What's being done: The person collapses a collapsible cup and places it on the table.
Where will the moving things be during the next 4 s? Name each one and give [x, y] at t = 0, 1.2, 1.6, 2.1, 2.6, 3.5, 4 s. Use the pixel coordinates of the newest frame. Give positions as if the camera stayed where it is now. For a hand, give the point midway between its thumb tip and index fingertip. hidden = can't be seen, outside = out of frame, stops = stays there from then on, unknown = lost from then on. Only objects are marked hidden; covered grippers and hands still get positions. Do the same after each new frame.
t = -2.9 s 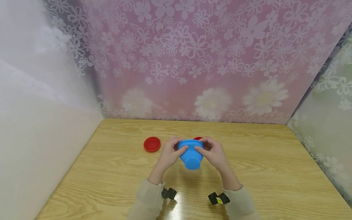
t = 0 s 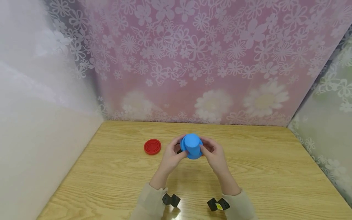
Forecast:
blue collapsible cup: [192, 146] [190, 142] [193, 143] [193, 144] [194, 151] [193, 156] [193, 155]
left hand: [191, 143] [182, 139] [186, 140] [188, 141] [189, 147] [193, 144] [193, 144]

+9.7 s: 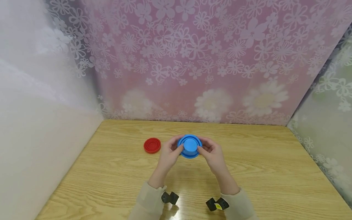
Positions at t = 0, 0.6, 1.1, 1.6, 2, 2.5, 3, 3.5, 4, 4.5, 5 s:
blue collapsible cup: [190, 147] [191, 147] [186, 141] [188, 140] [191, 141] [191, 139] [191, 138] [191, 139] [191, 140] [192, 143] [191, 149]

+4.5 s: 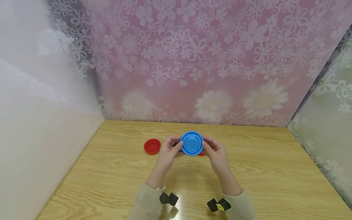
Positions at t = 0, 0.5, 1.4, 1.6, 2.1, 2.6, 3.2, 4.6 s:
blue collapsible cup: [192, 144] [191, 150] [191, 155] [191, 155] [191, 156] [191, 154] [195, 149] [192, 144]
left hand: [187, 140] [189, 141] [194, 146] [193, 146] [193, 146] [192, 143] [190, 146] [185, 142]
right hand: [205, 139] [202, 141] [198, 145] [197, 145] [197, 146] [198, 144] [205, 139] [207, 141]

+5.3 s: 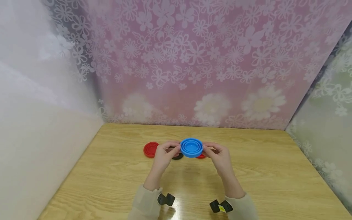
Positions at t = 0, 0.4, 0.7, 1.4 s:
blue collapsible cup: [191, 147] [191, 147] [192, 147] [210, 148]
left hand: [185, 146] [184, 145] [186, 145] [205, 147]
right hand: [206, 145] [206, 145] [207, 144] [222, 145]

